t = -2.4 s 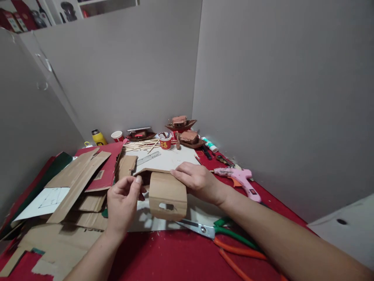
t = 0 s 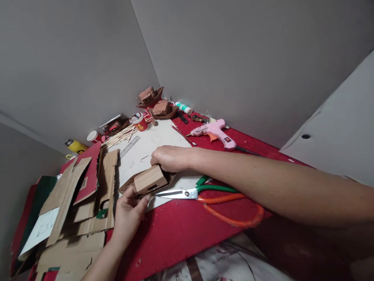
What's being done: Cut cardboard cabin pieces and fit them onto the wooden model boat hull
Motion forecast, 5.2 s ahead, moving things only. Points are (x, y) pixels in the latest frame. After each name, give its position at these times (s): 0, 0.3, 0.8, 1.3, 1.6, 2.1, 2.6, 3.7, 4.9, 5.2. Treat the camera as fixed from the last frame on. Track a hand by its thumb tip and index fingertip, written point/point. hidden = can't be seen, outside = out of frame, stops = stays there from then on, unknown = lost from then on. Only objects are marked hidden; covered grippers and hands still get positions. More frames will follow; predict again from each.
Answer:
left hand: (151, 195)/(147, 194) (150, 193)/(147, 198) (151, 195)/(152, 192) (145, 193)/(139, 195) (138, 192)/(133, 197) (138, 192)/(135, 194) (140, 193)/(141, 194) (136, 194)/(140, 197) (136, 196)/(134, 191) (139, 201)/(135, 194)
right hand: (164, 168)/(158, 172) (164, 167)/(159, 173) (164, 168)/(160, 174) (164, 168)/(158, 175) (162, 177)/(158, 181) (161, 173)/(159, 178) (161, 171)/(156, 175) (163, 171)/(159, 178) stops

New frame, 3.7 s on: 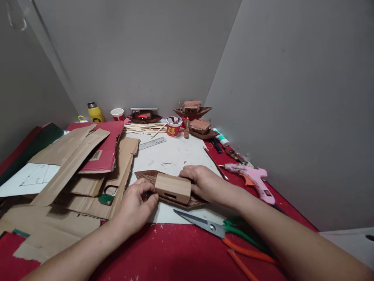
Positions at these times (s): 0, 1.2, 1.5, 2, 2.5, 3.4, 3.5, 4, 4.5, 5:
folded cardboard cabin piece: (173, 188) (173, 189) (173, 190) (174, 188) (165, 187) (167, 187) (163, 189) (167, 202) (162, 194) (168, 198)
wooden model boat hull: (172, 196) (170, 198) (164, 199) (155, 175) (180, 194) (205, 203) (196, 191) stops
left hand: (156, 194)/(160, 199) (160, 197)/(158, 191) (160, 204)/(157, 193) (146, 197)/(156, 191) (154, 194)/(155, 185) (164, 189)/(162, 185) (160, 183)/(156, 180) (159, 196)/(160, 184) (153, 191)/(154, 184) (163, 204)/(163, 200)
right hand: (190, 184)/(183, 189) (189, 185)/(183, 189) (190, 185)/(183, 189) (190, 178)/(179, 177) (185, 183)/(176, 184) (187, 182)/(179, 185) (183, 183)/(177, 183) (193, 198)/(183, 200) (176, 208)/(168, 176) (169, 209)/(162, 192)

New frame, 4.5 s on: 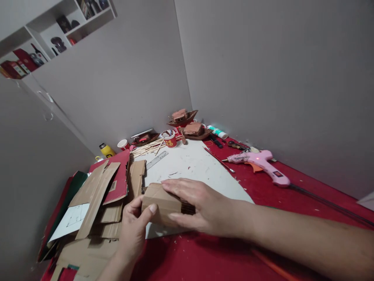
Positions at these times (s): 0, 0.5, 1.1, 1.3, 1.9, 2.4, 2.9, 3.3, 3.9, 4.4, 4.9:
folded cardboard cabin piece: (162, 205) (167, 207) (168, 216) (169, 217) (172, 230) (160, 210) (163, 215) (164, 215) (168, 226) (168, 223) (167, 212)
left hand: (155, 204)/(157, 199) (164, 214)/(165, 210) (159, 225)/(152, 204) (161, 219)/(154, 196) (166, 233)/(171, 235) (157, 211)/(158, 205) (163, 218)/(160, 221) (160, 216)/(159, 212) (165, 230)/(165, 230) (156, 220)/(158, 213) (153, 212)/(158, 219)
right hand: (172, 214)/(161, 189) (171, 216)/(160, 204) (169, 228)/(158, 209) (167, 214)/(170, 211) (172, 234)/(174, 227) (169, 221)/(156, 199) (170, 227)/(163, 220) (171, 225)/(159, 220) (174, 233)/(178, 243) (172, 228)/(183, 236) (171, 229)/(156, 200)

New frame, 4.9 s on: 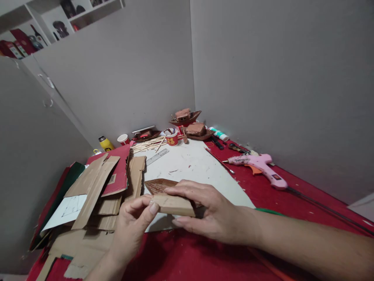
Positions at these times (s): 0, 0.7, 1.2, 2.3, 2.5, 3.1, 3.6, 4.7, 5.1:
folded cardboard cabin piece: (172, 205) (167, 207) (168, 204) (176, 188) (175, 190) (177, 192) (175, 190) (174, 191) (175, 196)
wooden model boat hull: (168, 188) (168, 188) hidden (188, 201) (183, 198) (180, 197) (170, 187) (173, 192) (178, 199)
left hand: (157, 204)/(162, 211) (163, 207)/(167, 200) (165, 200)/(168, 188) (169, 194)/(162, 195) (168, 197)/(160, 201) (166, 203)/(164, 206) (157, 204)/(161, 208) (157, 202)/(155, 210) (163, 201)/(154, 206)
right hand: (175, 222)/(162, 192) (170, 194)/(174, 198) (181, 184)/(174, 183) (193, 185)/(184, 184) (191, 185)/(185, 186) (196, 184)/(187, 185) (191, 178)/(184, 179) (194, 183)/(187, 185) (192, 188)/(187, 191)

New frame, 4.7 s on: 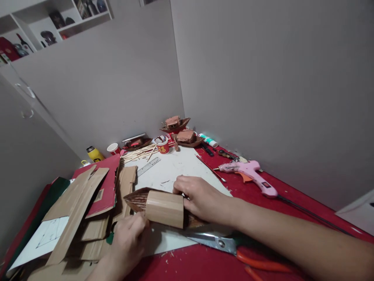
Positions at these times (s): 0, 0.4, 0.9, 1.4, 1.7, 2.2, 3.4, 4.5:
folded cardboard cabin piece: (165, 208) (167, 213) (167, 213) (166, 217) (161, 219) (160, 222) (154, 220) (119, 211)
wooden model boat hull: (163, 211) (169, 218) (173, 223) (171, 227) stops
left hand: (147, 222)/(145, 233) (153, 221)/(144, 228) (164, 198)/(159, 198) (157, 195)/(150, 193) (156, 210)/(144, 197) (152, 216)/(143, 203) (133, 213)/(138, 226) (128, 239)/(124, 225)
right hand: (185, 197)/(178, 201) (185, 202)/(180, 205) (185, 201)/(180, 205) (180, 199)/(178, 203) (175, 205)/(174, 208) (167, 225)/(171, 222) (173, 234)/(164, 227) (271, 280)/(251, 261)

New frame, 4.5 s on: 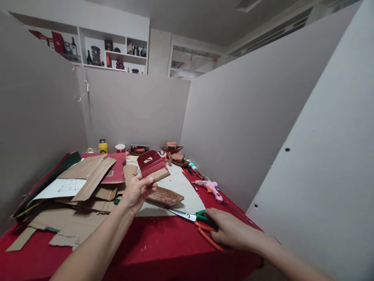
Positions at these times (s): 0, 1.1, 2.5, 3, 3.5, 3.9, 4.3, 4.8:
folded cardboard cabin piece: (153, 166) (160, 173) (163, 177) (167, 181) (168, 181) (167, 182) (156, 175) (155, 176)
scissors with green and orange handles: (193, 218) (186, 204) (188, 205) (189, 207) (190, 208) (191, 209) (188, 202) (185, 201)
left hand: (156, 179)/(152, 175) (168, 184)/(163, 175) (171, 187)/(168, 180) (175, 189)/(170, 187) (175, 191)/(170, 188) (175, 189)/(172, 187) (164, 181)/(162, 182) (168, 183)/(165, 186)
right hand: (212, 230)/(205, 224) (189, 219)/(194, 226) (188, 216)/(196, 229) (189, 219)/(197, 228) (190, 219)/(199, 231) (191, 220)/(202, 232) (190, 217)/(194, 224) (182, 215)/(190, 214)

